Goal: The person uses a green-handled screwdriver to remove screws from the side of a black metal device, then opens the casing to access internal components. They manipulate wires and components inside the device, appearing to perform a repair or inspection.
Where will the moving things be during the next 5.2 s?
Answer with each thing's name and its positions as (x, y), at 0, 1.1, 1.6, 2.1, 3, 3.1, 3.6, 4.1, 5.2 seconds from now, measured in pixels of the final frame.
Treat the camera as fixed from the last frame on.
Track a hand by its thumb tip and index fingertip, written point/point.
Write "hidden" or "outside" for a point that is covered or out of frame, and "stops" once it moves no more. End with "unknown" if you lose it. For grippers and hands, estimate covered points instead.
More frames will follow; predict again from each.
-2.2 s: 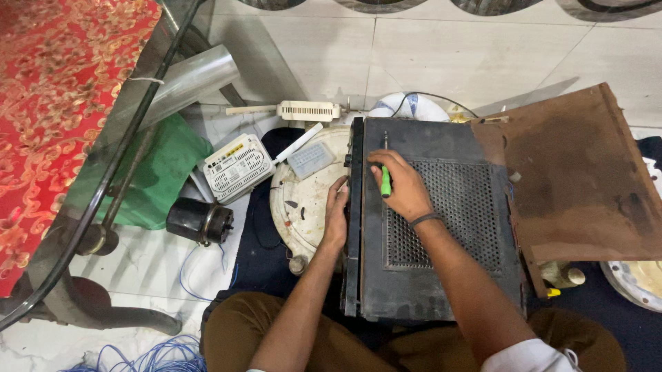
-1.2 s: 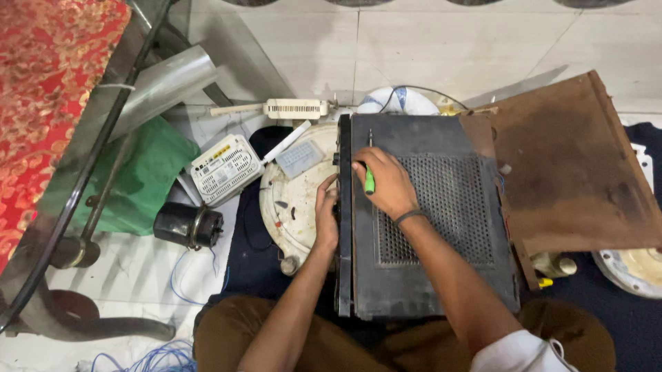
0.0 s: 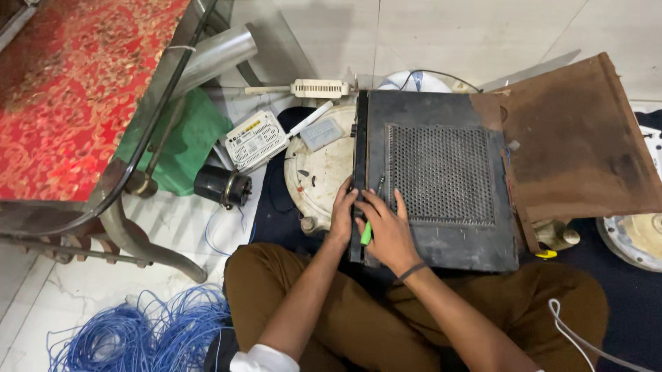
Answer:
green-handled screwdriver: (370, 217) (368, 230) (373, 233) (378, 232) (394, 228) (395, 227) (387, 225) (389, 198) (400, 147)
left hand: (354, 193)/(354, 178) (350, 200)/(355, 191) (346, 198)/(353, 188) (341, 196)/(353, 187) (359, 200)/(355, 186) (357, 200)/(353, 186) (349, 192)/(354, 187) (348, 179)/(351, 167) (349, 163)/(353, 148)
right hand: (359, 221)/(360, 203) (355, 233)/(358, 211) (361, 231)/(365, 215) (363, 228)/(367, 212) (387, 220)/(377, 210) (387, 220)/(378, 211) (377, 221)/(374, 209) (379, 196)/(373, 183) (400, 132)/(381, 133)

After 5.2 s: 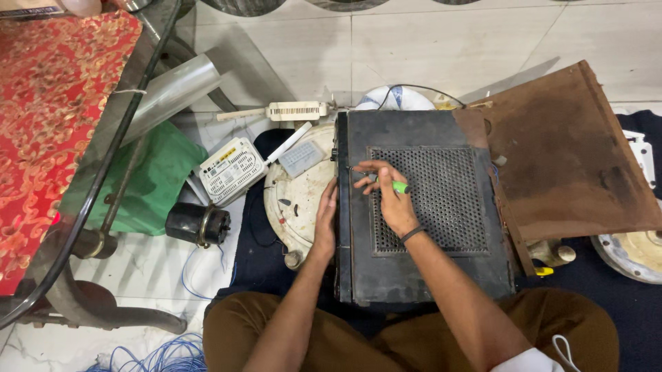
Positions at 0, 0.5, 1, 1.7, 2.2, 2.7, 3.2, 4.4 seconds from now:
green-handled screwdriver: (385, 182) (385, 184) (384, 183) (379, 187) (372, 192) stops
left hand: (330, 199)/(334, 179) (330, 197)/(333, 183) (331, 197)/(335, 185) (343, 196)/(342, 186) (346, 198)/(343, 185) stops
right hand: (383, 167)/(363, 166) (381, 169)/(362, 169) (380, 169)/(361, 169) (367, 179)/(366, 165) (356, 183)/(357, 175) stops

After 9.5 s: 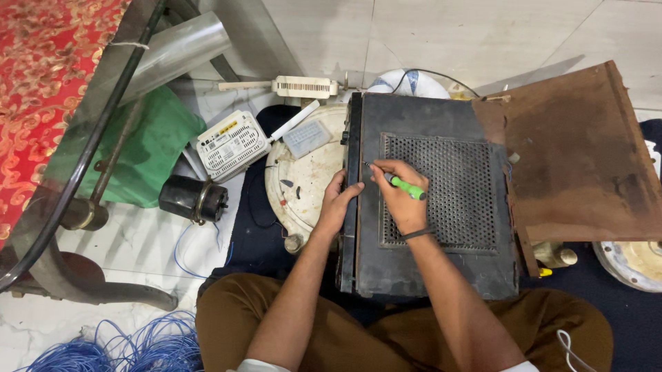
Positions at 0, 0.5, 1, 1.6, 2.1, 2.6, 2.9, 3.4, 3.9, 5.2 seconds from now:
green-handled screwdriver: (396, 182) (394, 182) (394, 177) (396, 178) (403, 174) (399, 173) (393, 179) (400, 167) (390, 170) (394, 171)

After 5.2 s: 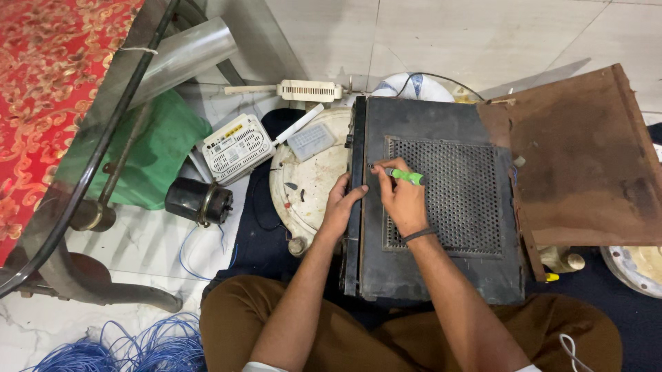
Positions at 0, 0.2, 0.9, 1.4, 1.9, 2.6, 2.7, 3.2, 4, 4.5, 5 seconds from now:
green-handled screwdriver: (398, 174) (394, 174) (397, 173) (400, 171) (398, 171) (409, 168) (409, 168) (410, 168) (410, 169) (409, 169) (399, 176)
black device front panel: (355, 194) (355, 194) (355, 195) (354, 195) (356, 195) (356, 195) (355, 194) (352, 195) (329, 194) (338, 194) (343, 193)
left hand: (364, 187)/(365, 174) (364, 188)/(364, 172) (364, 188)/(363, 174) (364, 189)/(363, 174) (365, 189)/(365, 174) (351, 187)/(358, 170) (352, 191)/(359, 169) (342, 187)/(356, 168) (313, 181)/(338, 173) (323, 181)/(347, 170) (336, 182)/(351, 168)

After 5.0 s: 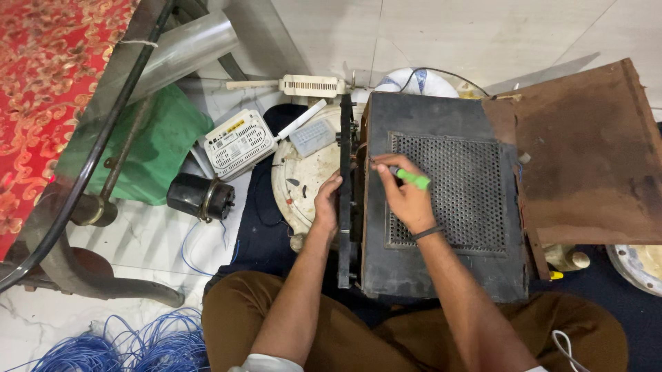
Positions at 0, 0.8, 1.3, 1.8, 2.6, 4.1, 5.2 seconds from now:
green-handled screwdriver: (401, 174) (390, 183) (396, 181) (399, 180) stops
left hand: (338, 179)/(353, 165) (355, 184)/(356, 166) (355, 186)/(358, 168) (356, 191)/(362, 178) (361, 188)/(363, 173) (344, 177)/(347, 167) (368, 204)/(355, 167)
right hand: (380, 167)/(377, 163) (381, 165)/(379, 159) (385, 163)/(384, 157) (389, 161)/(386, 157) stops

